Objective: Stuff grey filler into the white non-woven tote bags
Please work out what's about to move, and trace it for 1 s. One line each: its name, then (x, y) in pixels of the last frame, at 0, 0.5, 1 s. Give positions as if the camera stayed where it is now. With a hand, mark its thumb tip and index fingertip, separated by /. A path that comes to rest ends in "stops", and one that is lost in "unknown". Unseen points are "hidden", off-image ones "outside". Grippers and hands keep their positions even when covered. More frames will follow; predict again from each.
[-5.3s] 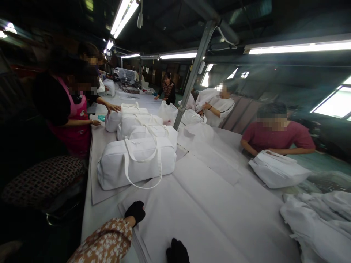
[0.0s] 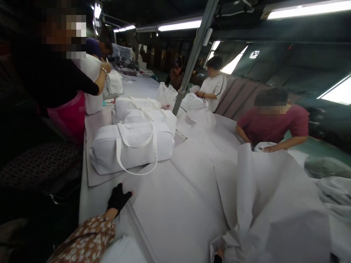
grey filler paper sheet: (178, 205) (178, 205) (188, 195)
left hand: (132, 192)/(122, 184) (131, 200)/(132, 199) (156, 193)/(152, 200)

